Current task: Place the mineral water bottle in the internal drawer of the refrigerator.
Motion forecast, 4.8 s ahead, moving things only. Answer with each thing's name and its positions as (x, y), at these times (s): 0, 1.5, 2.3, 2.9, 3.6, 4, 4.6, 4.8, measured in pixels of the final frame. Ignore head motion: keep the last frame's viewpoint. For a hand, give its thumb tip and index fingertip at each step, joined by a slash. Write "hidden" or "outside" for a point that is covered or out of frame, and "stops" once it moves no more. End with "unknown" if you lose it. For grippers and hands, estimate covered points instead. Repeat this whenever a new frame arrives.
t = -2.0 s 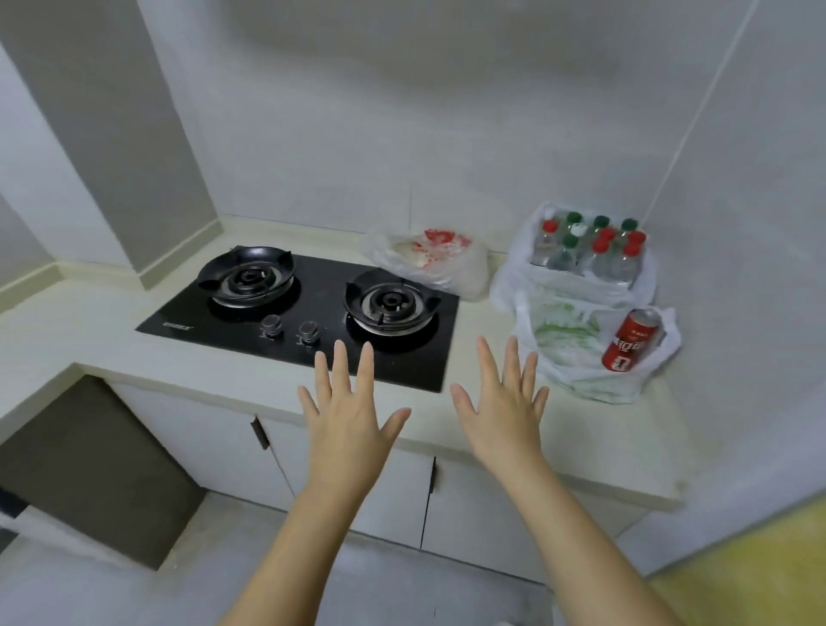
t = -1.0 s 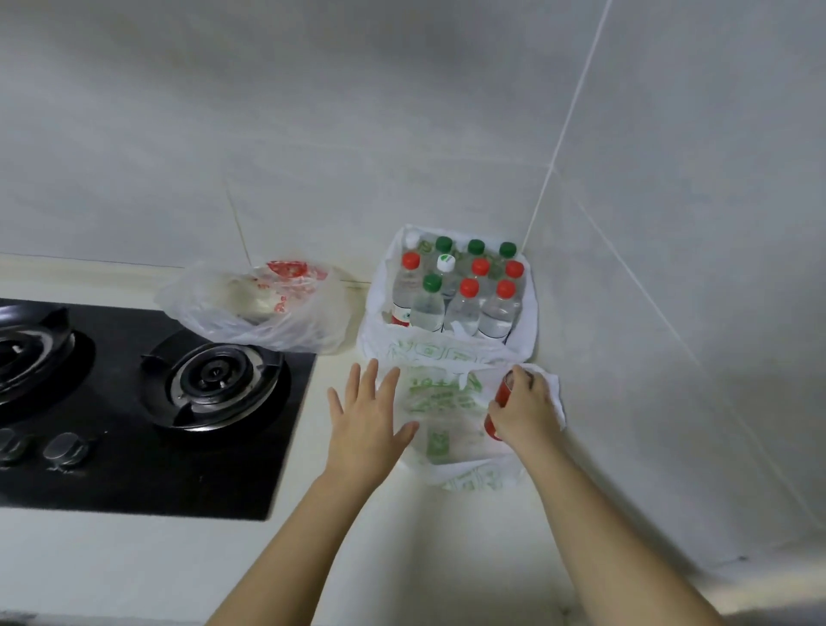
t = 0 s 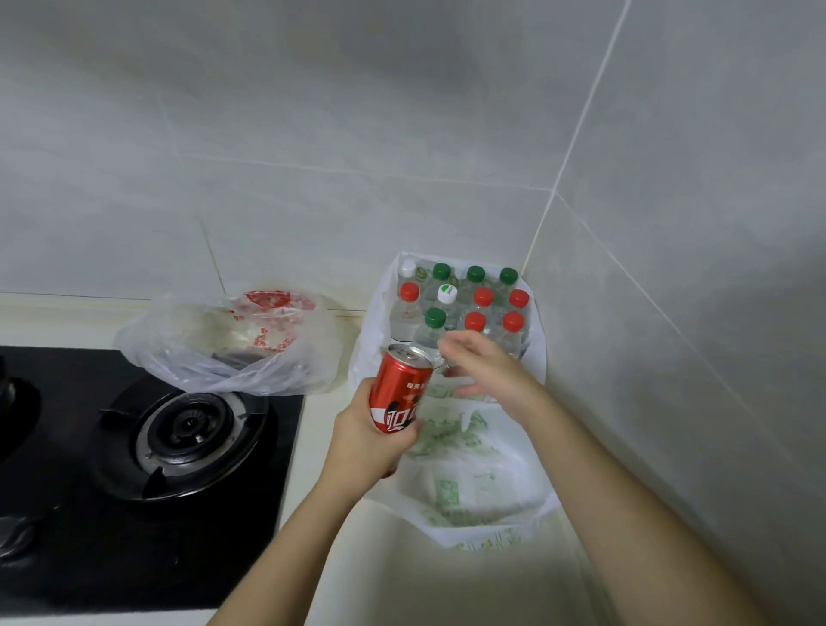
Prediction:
red cola can: (400, 387) outside outside outside outside outside hidden hidden
green-capped water bottle: (431, 334) (300, 560) (297, 547) (306, 530) (300, 520) (186, 483) hidden hidden
left hand: (418, 423)/(399, 392) outside/(175, 607) outside outside outside outside unknown
right hand: (439, 342)/(441, 334) (275, 521)/(293, 513) (271, 533)/(284, 505) (277, 570)/(298, 520) (268, 598)/(278, 556) (145, 602)/(167, 511) unknown

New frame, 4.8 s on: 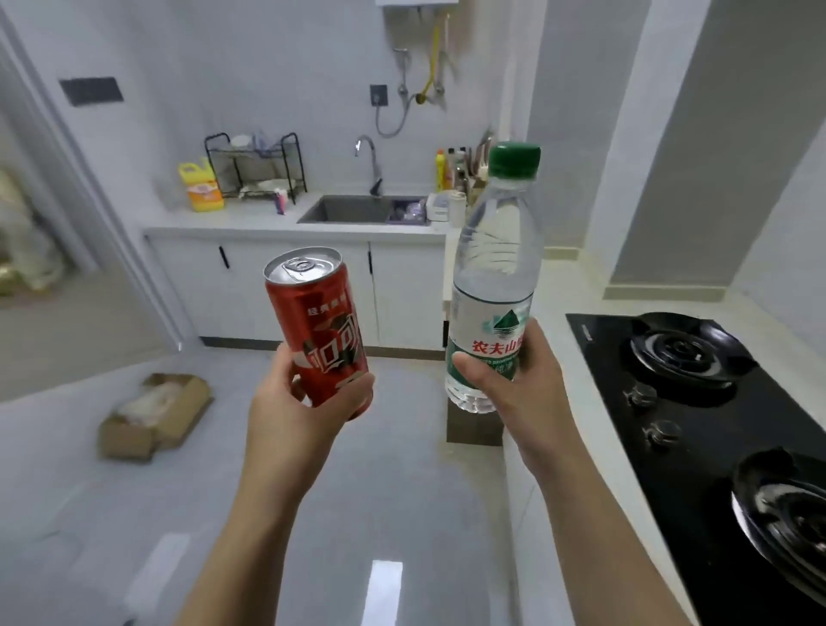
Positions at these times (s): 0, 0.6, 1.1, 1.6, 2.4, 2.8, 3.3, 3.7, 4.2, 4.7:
red cola can: (320, 332) outside outside hidden outside hidden outside outside outside outside
green-capped water bottle: (493, 284) (57, 293) outside outside outside outside outside outside outside outside
left hand: (368, 378)/(331, 332) outside outside unknown
right hand: (453, 360)/(479, 311) (43, 395)/(51, 333) outside outside outside outside outside outside outside outside

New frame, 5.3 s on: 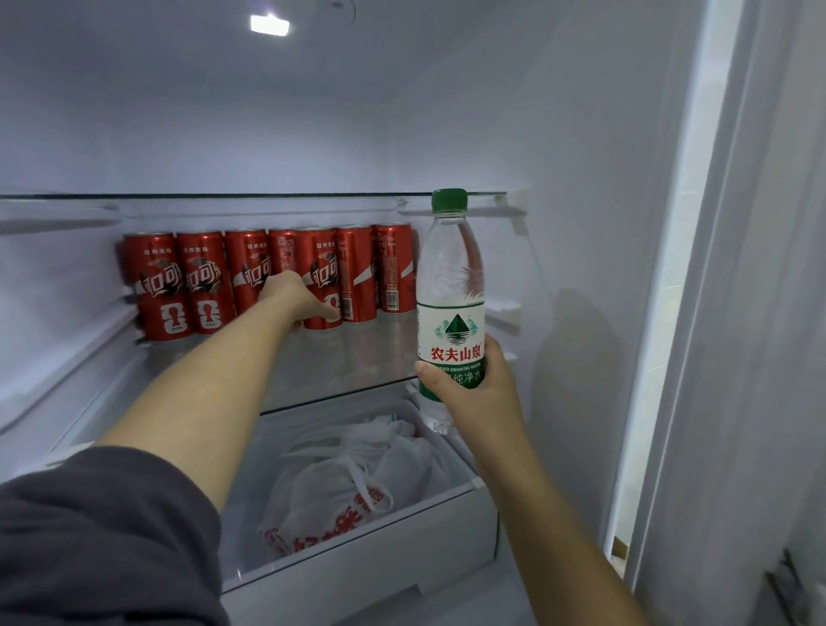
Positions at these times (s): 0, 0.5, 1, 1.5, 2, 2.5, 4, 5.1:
green-capped water bottle: (450, 312) (448, 313) (465, 358) (432, 420) (383, 476) (372, 467) (191, 435) (191, 474)
left hand: (343, 314)/(305, 298) (334, 316)/(299, 304) (356, 406)/(354, 409) (399, 501)/(370, 432) (310, 521)/(304, 450) (300, 483)/(302, 413) (202, 460)/(206, 432) (342, 505)/(312, 455)
right hand: (417, 366)/(448, 331) (417, 368)/(448, 330) (417, 400)/(449, 357) (398, 407)/(425, 361) (433, 434)/(425, 434) (423, 456)/(432, 451) (299, 490)/(305, 455) (386, 538)/(396, 495)

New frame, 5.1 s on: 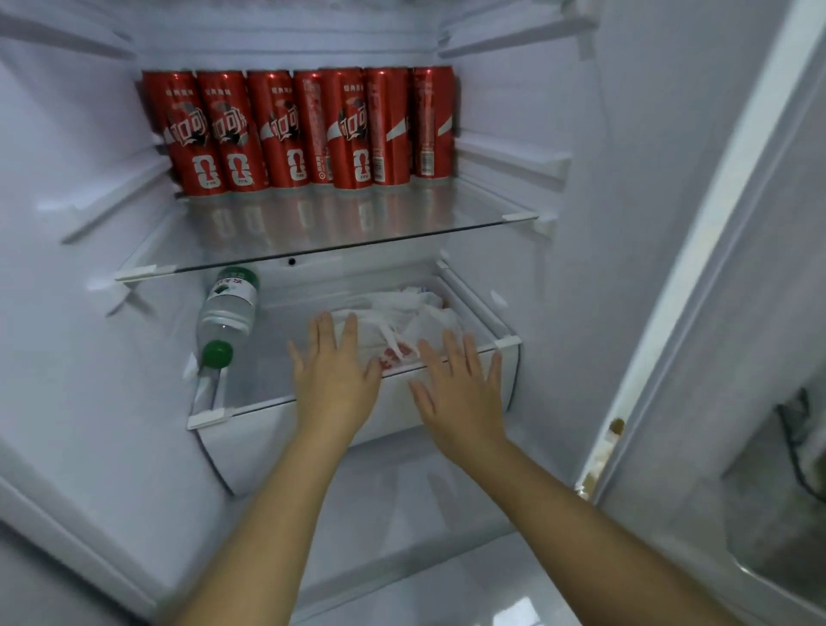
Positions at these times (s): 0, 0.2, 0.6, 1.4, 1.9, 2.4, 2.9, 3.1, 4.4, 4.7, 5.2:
left hand: (374, 351)/(346, 309) (432, 417)/(402, 367) outside/(615, 589) unknown
right hand: (413, 378)/(423, 349) (468, 453)/(473, 409) outside unknown

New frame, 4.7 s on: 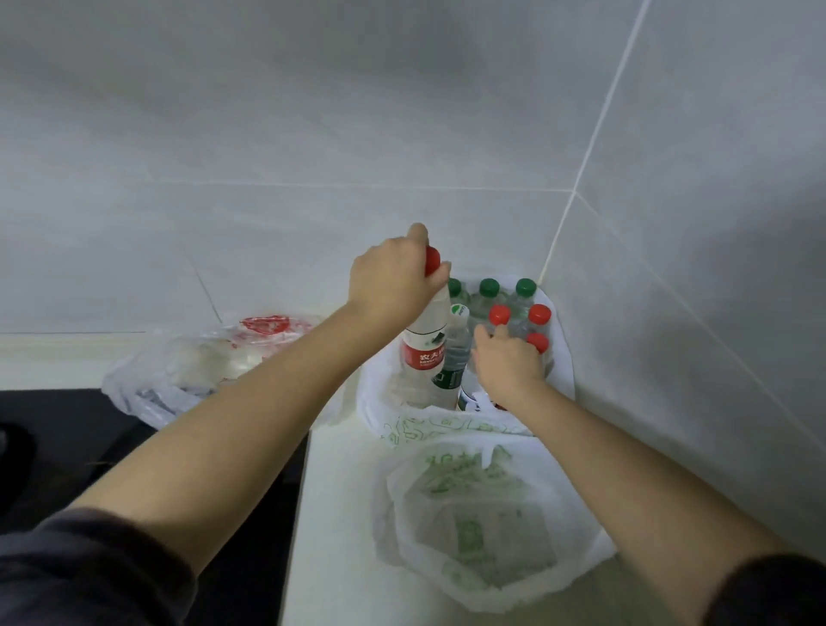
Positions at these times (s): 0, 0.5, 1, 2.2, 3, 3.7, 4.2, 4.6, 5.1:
red-capped water bottle with red and white label: (423, 333) (339, 407) outside outside outside hidden hidden hidden hidden
red-capped water bottle with landscape picture label: (480, 383) (466, 372) outside outside (331, 603) outside hidden hidden hidden
left hand: (440, 254)/(414, 246) (359, 293)/(314, 292) outside outside outside outside unknown
right hand: (477, 343)/(485, 331) (452, 287)/(470, 304) (289, 544)/(329, 574) outside/(341, 565) outside/(326, 616) outside unknown

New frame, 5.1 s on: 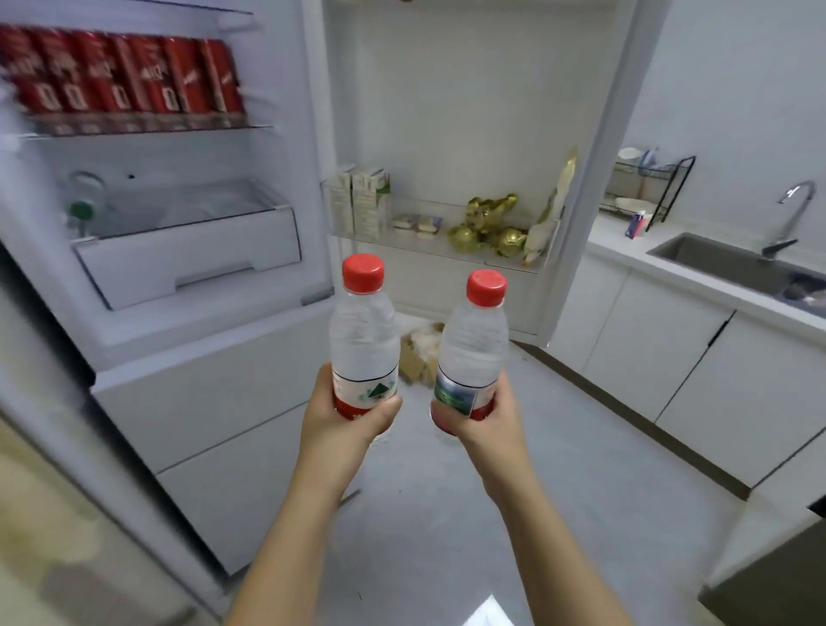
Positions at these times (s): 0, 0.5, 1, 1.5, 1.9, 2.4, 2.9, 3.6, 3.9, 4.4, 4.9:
red-capped water bottle with red and white label: (364, 346) (266, 294) (208, 290) (158, 260) (152, 254) (154, 252) (152, 246) (139, 255) stops
red-capped water bottle with landscape picture label: (471, 355) (349, 284) (286, 265) (242, 244) (228, 240) (224, 241) (211, 229) (198, 181) (212, 178) (151, 182) (121, 184)
left hand: (398, 400)/(371, 367) (306, 329)/(275, 311) (249, 313)/(217, 297) (192, 279)/(164, 265) (183, 275)/(156, 262) (184, 273)/(154, 262) (163, 206)/(150, 205) (130, 212)/(127, 215) stops
right hand: (432, 408)/(459, 358) (333, 332)/(343, 298) (277, 305)/(282, 275) (225, 273)/(237, 249) (214, 269)/(226, 246) (211, 270)/(221, 248) (185, 196)/(197, 203) (215, 137)/(227, 149) (237, 164)/(244, 174) (160, 193)/(176, 181) (119, 190)/(135, 191)

